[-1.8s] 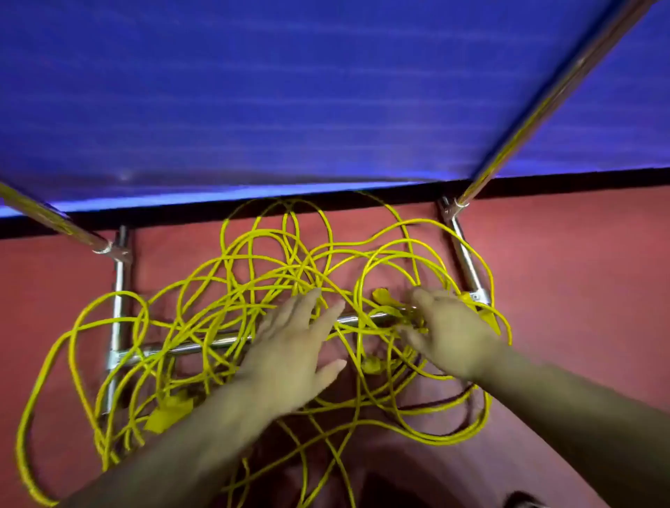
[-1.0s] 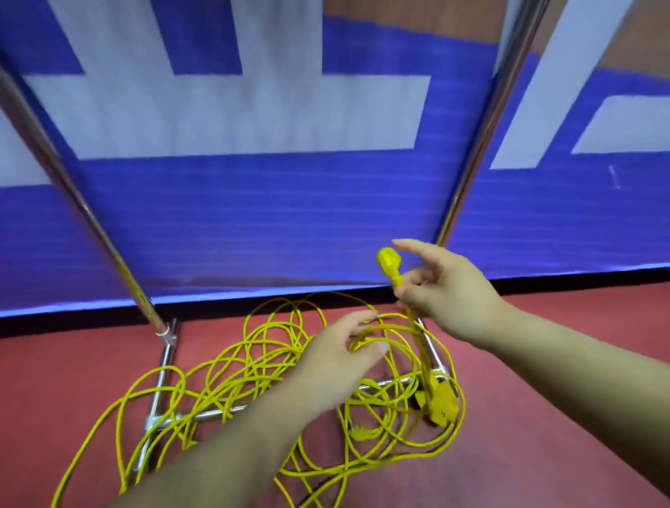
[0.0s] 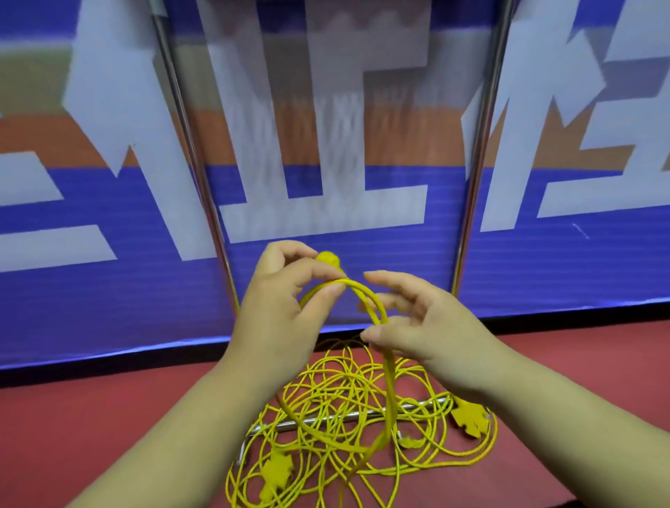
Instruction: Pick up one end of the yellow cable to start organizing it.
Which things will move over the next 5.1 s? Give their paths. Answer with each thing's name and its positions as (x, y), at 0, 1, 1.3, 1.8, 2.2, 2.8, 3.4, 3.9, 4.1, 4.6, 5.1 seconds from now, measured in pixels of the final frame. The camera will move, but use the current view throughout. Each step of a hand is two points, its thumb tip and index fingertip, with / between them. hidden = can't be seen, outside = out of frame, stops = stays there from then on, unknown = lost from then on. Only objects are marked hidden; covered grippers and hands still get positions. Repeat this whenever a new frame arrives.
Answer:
yellow extension cable: (340, 403) (362, 384) (369, 385) (365, 382) (359, 385) (361, 390) (356, 381) (358, 376) (360, 379) (363, 395) (360, 388)
left hand: (337, 284)/(344, 276) (361, 305)/(363, 280) (353, 285)/(363, 279) (338, 279)/(349, 282) (336, 289)/(341, 285) (336, 277)/(342, 281) (325, 283)/(332, 278) (323, 283)/(330, 280) (326, 294)/(333, 291) (343, 289)/(351, 290) (345, 291)/(349, 288)
right hand: (368, 335)/(365, 281) (423, 294)/(420, 277) (425, 292)/(420, 279) (417, 296)/(407, 279) (437, 280)/(433, 270) (414, 296)/(414, 280) (406, 314)/(399, 286) (443, 267)/(436, 263) (453, 271)/(452, 265) (425, 325)/(426, 308) (410, 289)/(399, 284)

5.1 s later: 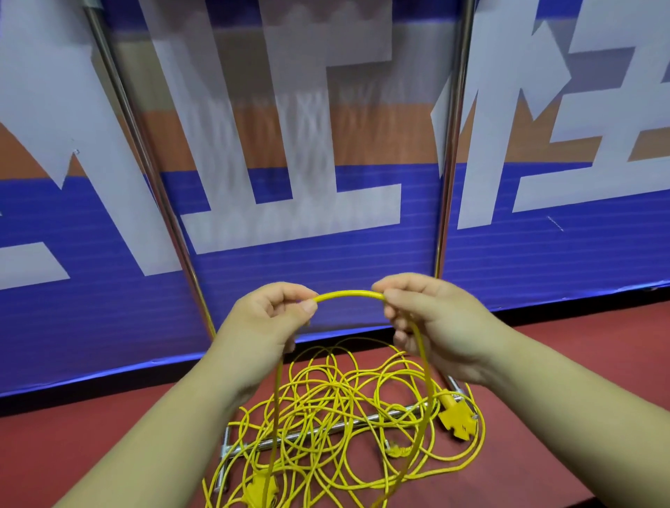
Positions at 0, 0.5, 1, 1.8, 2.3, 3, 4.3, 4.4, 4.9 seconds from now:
yellow extension cable: (331, 413) (337, 411) (346, 410) (342, 409) (315, 413) (348, 422) (336, 404) stops
left hand: (311, 303)/(316, 300) (295, 333)/(309, 345) (334, 331)/(347, 329) (287, 277)/(304, 273) (267, 256)/(284, 251) (388, 367)/(377, 359) (310, 305)/(326, 300) (307, 298)/(324, 301) (354, 350)/(352, 343)
right hand: (381, 297)/(369, 294) (418, 306)/(415, 294) (399, 290)/(396, 286) (378, 344)/(376, 324) (321, 400)/(323, 375) (364, 309)/(377, 297) (397, 306)/(385, 302) (394, 306)/(382, 303) (384, 327)/(375, 336)

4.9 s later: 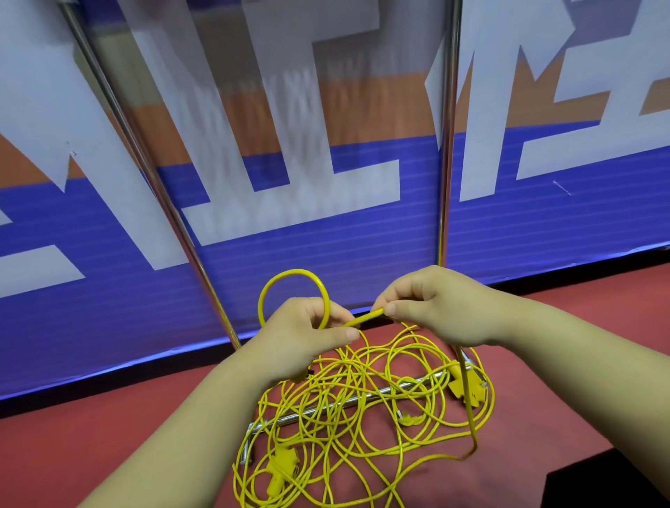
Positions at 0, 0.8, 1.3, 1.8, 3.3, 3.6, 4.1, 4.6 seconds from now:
yellow extension cable: (343, 383) (346, 383) (346, 386) (346, 383) (346, 386) (343, 390) (345, 400) (357, 397)
left hand: (356, 329)/(354, 322) (305, 312)/(319, 322) (342, 300)/(348, 319) (280, 265)/(291, 277) (281, 260)/(270, 292) (309, 294)/(314, 311) (371, 330)/(368, 317) (387, 337)/(388, 336)
right hand: (383, 306)/(375, 315) (383, 334)/(379, 334) (373, 302)/(369, 302) (394, 300)/(395, 295) (392, 310)/(396, 302) (385, 291)/(391, 285) (373, 273)/(377, 263) (380, 259)/(385, 250)

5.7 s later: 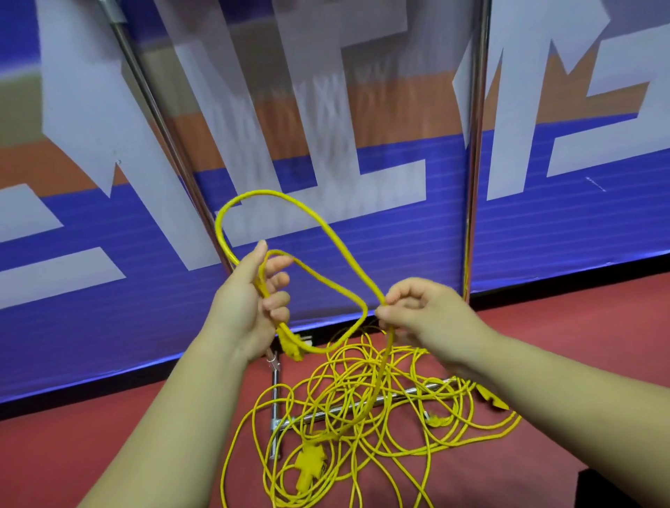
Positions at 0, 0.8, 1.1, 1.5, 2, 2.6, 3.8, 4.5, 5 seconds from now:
yellow extension cable: (358, 383) (364, 384) (364, 384) (369, 384) (376, 379) (375, 381) (391, 391) (385, 383) (386, 383)
left hand: (267, 242)/(293, 263) (269, 245)/(279, 261) (300, 269)/(311, 276) (383, 324)/(383, 319) (340, 283)/(343, 289) (308, 287)/(321, 301) (378, 294)/(370, 316) (351, 285)/(334, 311) (367, 298)/(371, 327)
right hand: (378, 316)/(387, 305) (408, 338)/(406, 339) (404, 348)/(390, 346) (396, 316)/(403, 308) (420, 306)/(436, 299) (408, 309)/(407, 310) (414, 280)/(421, 278) (416, 293)/(421, 283) (404, 300)/(402, 297)

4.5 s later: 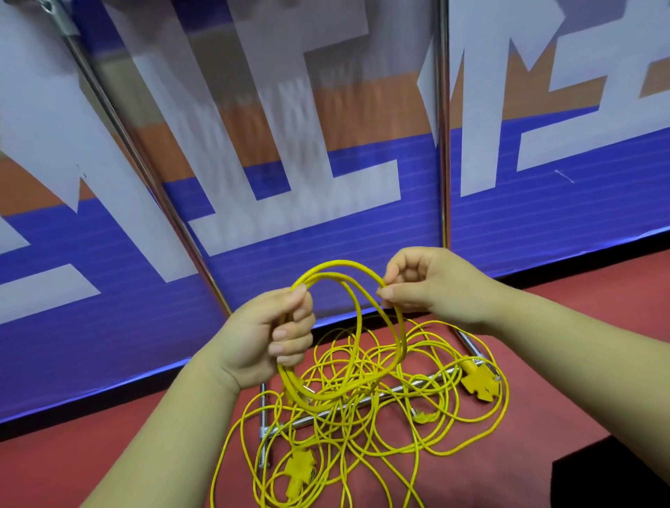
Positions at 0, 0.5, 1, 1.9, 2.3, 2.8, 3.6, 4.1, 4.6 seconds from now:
yellow extension cable: (352, 388) (354, 387) (356, 383) (356, 390) (362, 392) (367, 390) (340, 377) (337, 381) (336, 385)
left hand: (312, 292)/(298, 319) (333, 303)/(339, 332) (298, 265)/(280, 298) (323, 313)/(317, 335) (358, 320)/(348, 323) (389, 334)/(388, 327) (290, 271)/(301, 285) (241, 259)/(249, 277) (284, 281)/(291, 296)
right hand: (383, 295)/(387, 285) (371, 303)/(369, 300) (386, 315)/(399, 304) (417, 245)/(419, 241) (398, 271)/(405, 266) (378, 262)/(385, 254) (354, 317)/(358, 307) (398, 347)/(393, 353) (364, 358)/(348, 355)

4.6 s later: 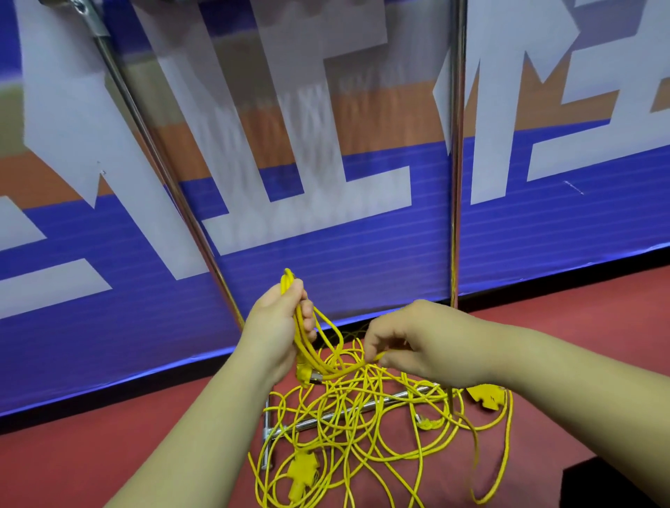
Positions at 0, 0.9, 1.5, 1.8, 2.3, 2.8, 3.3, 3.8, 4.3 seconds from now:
yellow extension cable: (352, 385) (370, 380) (369, 384) (374, 388) (373, 382) (371, 382) (369, 384) (374, 389) (377, 387)
left hand: (301, 281)/(307, 296) (285, 260)/(289, 278) (326, 312)/(332, 324) (345, 320)/(348, 335) (287, 290)/(301, 299) (291, 314)/(302, 314) (291, 314)/(303, 320) (349, 314)/(354, 332) (343, 287)/(343, 299)
right hand: (380, 359)/(365, 356) (417, 342)/(424, 327) (407, 318)/(403, 315) (395, 342)/(389, 331) (418, 295)/(413, 293) (409, 315)/(399, 313) (421, 282)/(410, 280) (395, 304)/(386, 301) (391, 302)/(402, 289)

